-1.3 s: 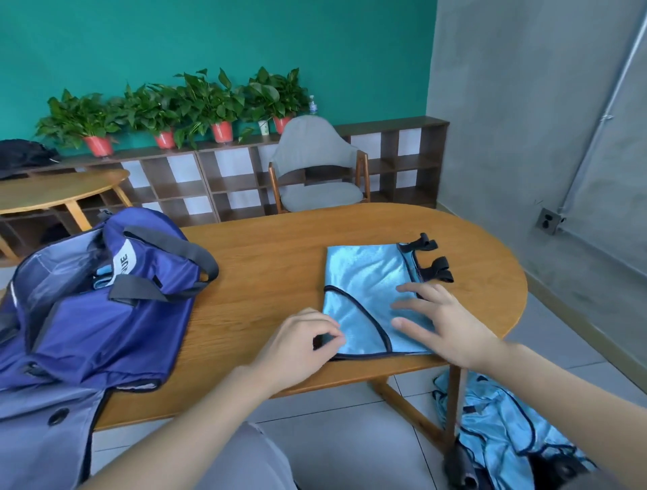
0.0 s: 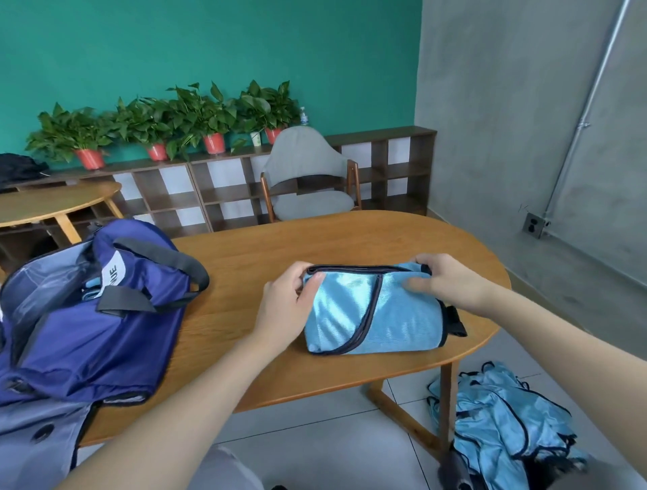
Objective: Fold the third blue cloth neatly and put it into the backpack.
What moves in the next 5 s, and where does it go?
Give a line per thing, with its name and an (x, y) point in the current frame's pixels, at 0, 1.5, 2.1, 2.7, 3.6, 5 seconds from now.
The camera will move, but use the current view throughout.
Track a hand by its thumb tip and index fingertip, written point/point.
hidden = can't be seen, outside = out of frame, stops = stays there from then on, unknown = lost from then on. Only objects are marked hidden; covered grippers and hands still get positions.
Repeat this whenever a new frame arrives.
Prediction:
light blue cloth with black trim: (376, 309) (361, 292) (343, 294) (342, 282) (358, 303) (350, 298)
left hand: (320, 274)/(318, 282) (327, 293)/(334, 286) (326, 293)/(327, 289) (353, 324)/(350, 305) (333, 286)/(329, 298) (333, 288)/(330, 305)
right hand: (401, 281)/(404, 282) (368, 308)/(373, 298) (361, 322)/(359, 302) (368, 307)/(367, 307) (377, 289)/(380, 290) (362, 297)/(379, 297)

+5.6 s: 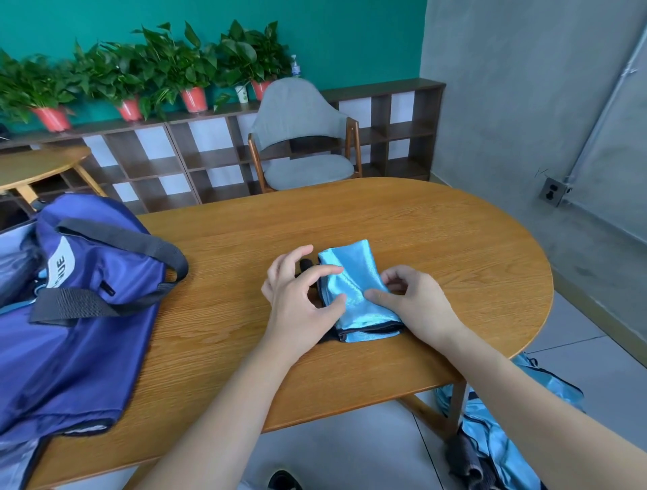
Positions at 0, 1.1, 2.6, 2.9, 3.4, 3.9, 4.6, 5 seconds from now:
light blue cloth with black trim: (358, 289) (356, 290) outside outside (25, 240) (109, 242) (125, 227) (124, 224)
purple backpack: (73, 323) (73, 323) (73, 323) (73, 323) (73, 323) (73, 323) (73, 323) (37, 275)
left hand: (343, 296)/(344, 274) (323, 278)/(336, 265) outside outside (13, 265)/(33, 232) (89, 273)/(110, 239) (112, 245)/(133, 225) (103, 228)/(108, 218)
right hand: (365, 294)/(378, 289) (393, 278)/(410, 264) outside outside (42, 251)/(62, 255) (135, 241)/(150, 207) (134, 235)/(145, 187) (137, 220)/(139, 167)

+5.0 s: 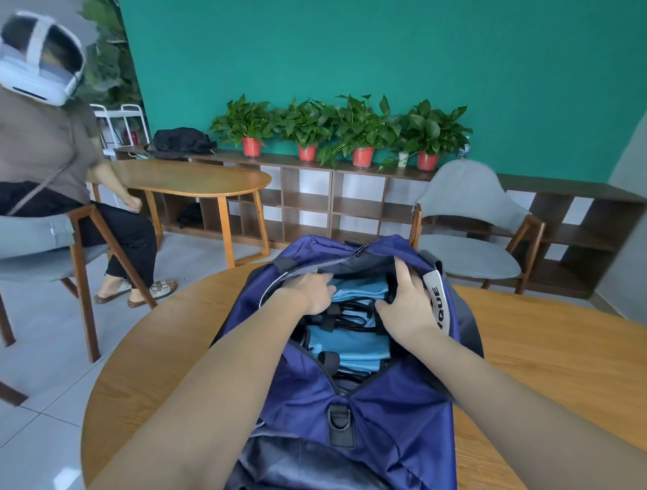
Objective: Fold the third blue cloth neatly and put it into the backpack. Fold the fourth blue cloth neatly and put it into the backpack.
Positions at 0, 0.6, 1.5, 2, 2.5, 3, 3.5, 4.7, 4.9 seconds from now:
light blue cloth with black trim: (357, 293) (347, 333) stops
purple backpack: (349, 364) (332, 313) (325, 419) (343, 394) stops
left hand: (331, 286)/(329, 273) (287, 277)/(314, 202) (365, 337)/(364, 276) outside outside outside outside outside outside
right hand: (379, 299)/(399, 249) (396, 238)/(409, 195) (442, 375)/(437, 317) outside outside outside outside outside outside

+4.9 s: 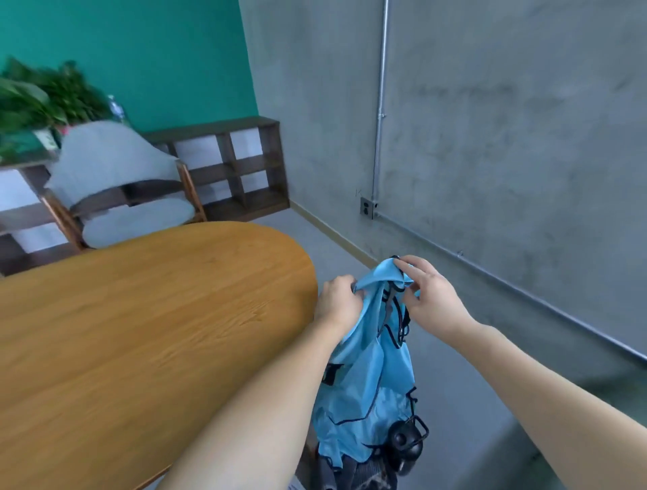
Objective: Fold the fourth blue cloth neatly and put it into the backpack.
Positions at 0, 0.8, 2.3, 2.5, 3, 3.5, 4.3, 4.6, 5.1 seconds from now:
light blue cloth with black trim: (370, 354) (197, 117) (133, 330) (129, 334) (96, 330) (96, 327) (89, 332) (89, 329) (79, 331)
right hand: (413, 291)/(395, 264) outside (119, 307)/(142, 283) (123, 312)/(131, 300) (80, 418)/(73, 412) (79, 410)/(78, 413) (55, 410)/(57, 399) (88, 383)/(96, 372) (113, 354)/(111, 351)

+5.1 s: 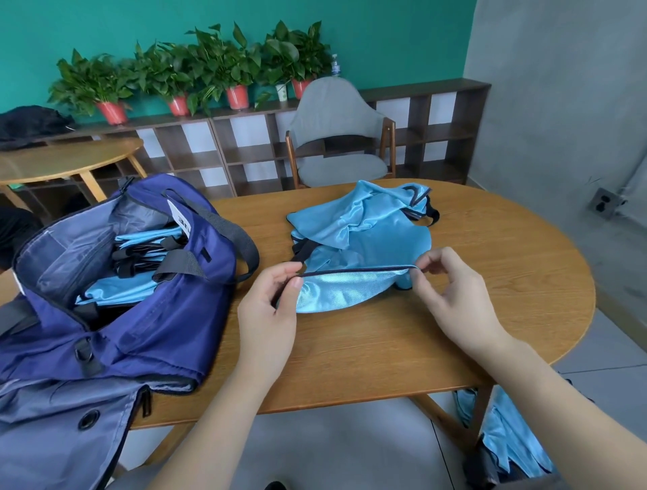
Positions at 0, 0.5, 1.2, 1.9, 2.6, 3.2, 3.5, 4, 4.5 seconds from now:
light blue cloth with black trim: (362, 245) (361, 248) (366, 251) (372, 260) (373, 278) (379, 281) (382, 289) (386, 272) (389, 283)
left hand: (296, 281)/(301, 266) (285, 281)/(289, 269) (263, 278)/(265, 270) (245, 306)/(258, 295) (292, 309)/(307, 310) (337, 219)/(340, 208) (369, 224)/(368, 210) (374, 230)/(369, 236) (372, 221)/(372, 229)
right hand: (414, 273)/(417, 270) (420, 285)/(411, 265) (474, 266)/(467, 256) (503, 283)/(494, 284) (452, 292)/(434, 291) (409, 194)/(406, 192) (410, 196)/(422, 186) (448, 158)/(439, 158) (422, 232)/(424, 225)

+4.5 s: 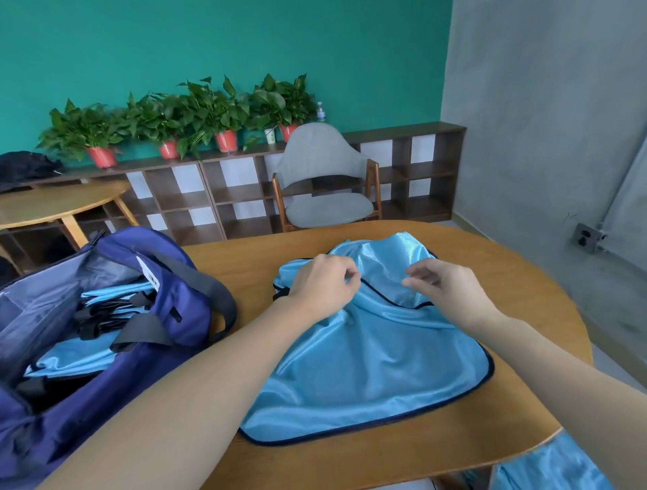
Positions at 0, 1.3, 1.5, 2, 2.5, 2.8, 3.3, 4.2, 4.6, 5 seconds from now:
light blue cloth with black trim: (374, 338) (360, 336) (358, 341) (364, 344) (369, 352) (369, 346) (371, 341) (349, 320) (337, 237) (328, 55)
left hand: (353, 272)/(354, 279) (304, 284)/(301, 279) (290, 301)/(289, 292) (250, 392)/(273, 409) (270, 453)/(279, 427) (267, 442)/(276, 429) (273, 414)/(275, 406) (222, 312)/(231, 305) (123, 108)/(148, 108) unknown
right hand: (405, 282)/(407, 275) (416, 272)/(403, 281) (434, 283)/(413, 288) (466, 372)/(434, 382) (439, 419)/(425, 404) (434, 410)/(419, 392) (399, 426)/(426, 399) (463, 351)/(466, 351) (540, 120)/(517, 118) unknown

